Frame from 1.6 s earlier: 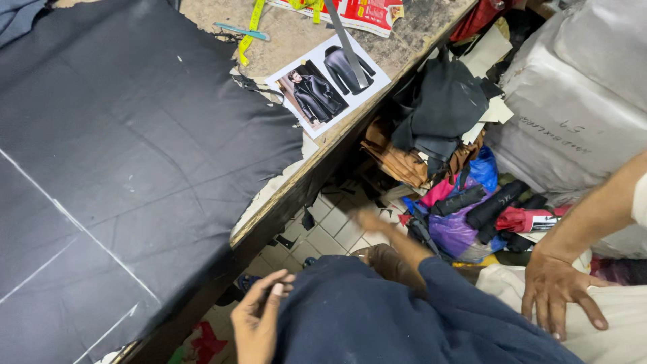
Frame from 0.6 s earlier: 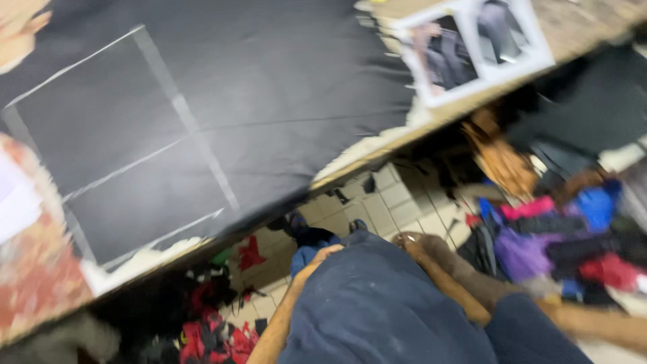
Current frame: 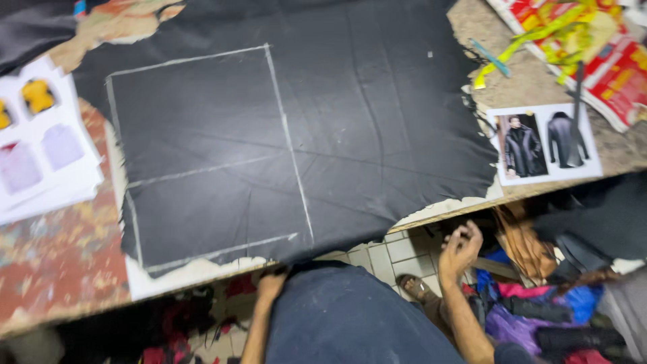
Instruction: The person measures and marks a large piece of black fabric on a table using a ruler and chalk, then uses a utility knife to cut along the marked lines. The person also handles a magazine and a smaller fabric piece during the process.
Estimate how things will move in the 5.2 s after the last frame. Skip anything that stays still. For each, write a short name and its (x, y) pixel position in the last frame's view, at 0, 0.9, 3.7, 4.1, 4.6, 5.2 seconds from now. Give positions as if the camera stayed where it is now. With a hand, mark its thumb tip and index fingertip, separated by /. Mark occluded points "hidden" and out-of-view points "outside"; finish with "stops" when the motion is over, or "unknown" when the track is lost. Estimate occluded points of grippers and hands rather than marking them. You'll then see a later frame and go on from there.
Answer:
left hand: (295, 261)/(289, 258) (118, 243)/(130, 249) unknown
right hand: (456, 231)/(466, 221) (482, 178)/(514, 175) (472, 186)/(498, 175) (469, 188)/(479, 161) (440, 180)/(432, 161) (375, 136)/(358, 105)

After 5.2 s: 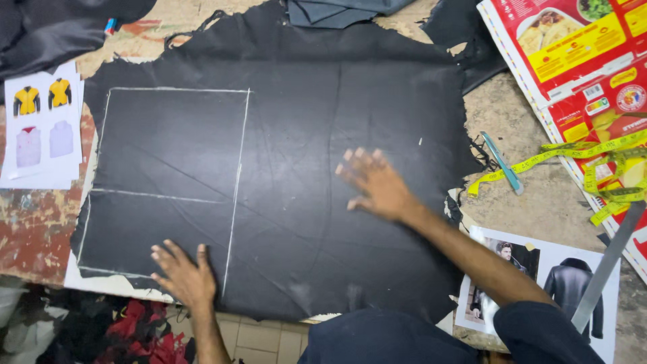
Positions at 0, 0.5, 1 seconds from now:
left hand: (204, 243)/(166, 238) (146, 278)/(117, 285) (145, 276)/(116, 281)
right hand: (351, 208)/(342, 169) (388, 157)/(397, 126) (393, 269)/(401, 237)

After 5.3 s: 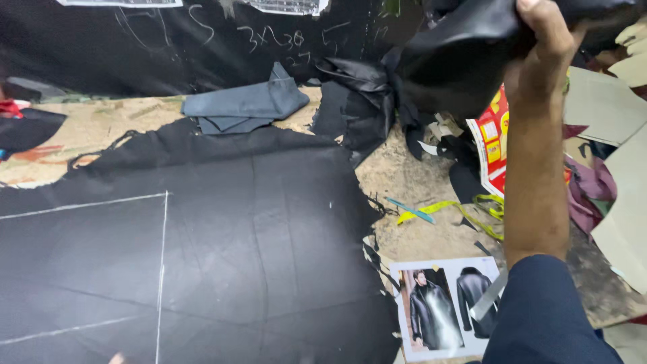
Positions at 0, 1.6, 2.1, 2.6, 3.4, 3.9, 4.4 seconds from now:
smaller black leather piece: (475, 56) (243, 320) (323, 190) (216, 233) (204, 281) (232, 291) (215, 287)
left hand: (145, 319)/(74, 327) outside unknown
right hand: (528, 13)/outside (293, 333)/(311, 320) (445, 129)/(436, 145) (240, 351)/outside (345, 264)/(363, 242) (384, 325)/(385, 319) (368, 333)/(372, 329)

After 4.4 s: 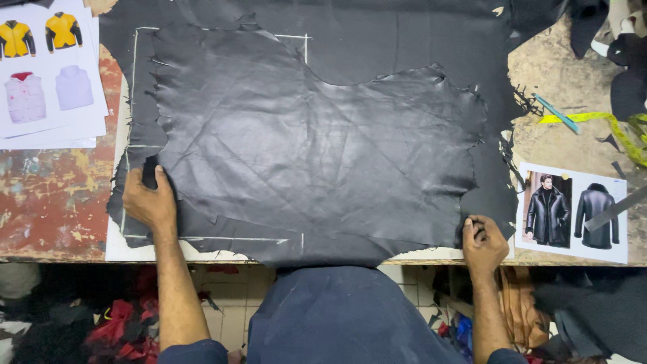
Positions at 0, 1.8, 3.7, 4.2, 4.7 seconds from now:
left hand: (159, 168)/(144, 173) (134, 186)/(126, 196) (137, 184)/(125, 190) (200, 187)/(192, 185) (414, 161)/(321, 111)

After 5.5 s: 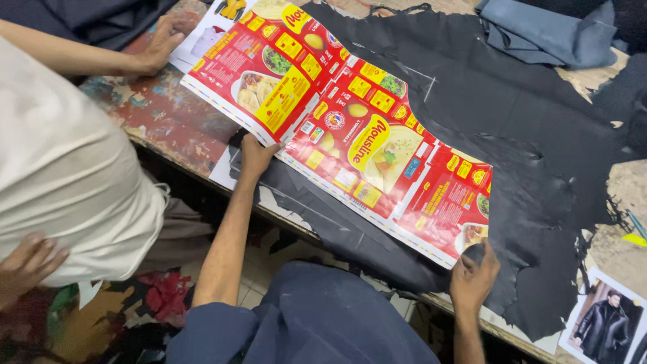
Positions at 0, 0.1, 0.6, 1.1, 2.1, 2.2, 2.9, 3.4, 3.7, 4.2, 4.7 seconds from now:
red and yellow Mousline cardboard pattern: (334, 116) (333, 110) (332, 107) (333, 103) (333, 106) (335, 108) (332, 110) (333, 110) (333, 109) (335, 105) (339, 106)
left hand: (282, 145)/(275, 134) (283, 143)/(277, 134) (286, 142)/(279, 138) (291, 141)/(284, 135) (292, 145)/(286, 137) (293, 146)/(287, 138) (291, 145)/(285, 136) (290, 148)/(285, 139) stops
right hand: (460, 258)/(480, 238) (465, 258)/(479, 240) (448, 248)/(471, 235) (449, 243)/(473, 228) (453, 241)/(476, 226) stops

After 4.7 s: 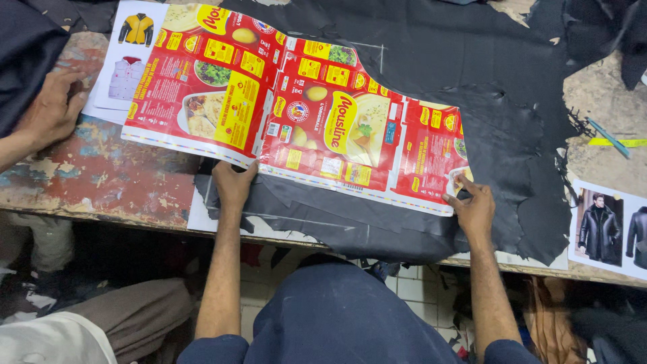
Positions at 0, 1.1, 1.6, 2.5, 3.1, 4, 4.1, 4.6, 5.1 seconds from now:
red and yellow Mousline cardboard pattern: (290, 103) (357, 118) (291, 104) (289, 103) (287, 107) stops
left hand: (257, 163)/(249, 159) (270, 168)/(271, 156) (261, 160)/(253, 159) (260, 160)/(250, 160) (261, 161)/(251, 160) (259, 161)/(249, 158) (259, 161)/(249, 158) (258, 161)/(248, 160) (254, 163)/(243, 158)

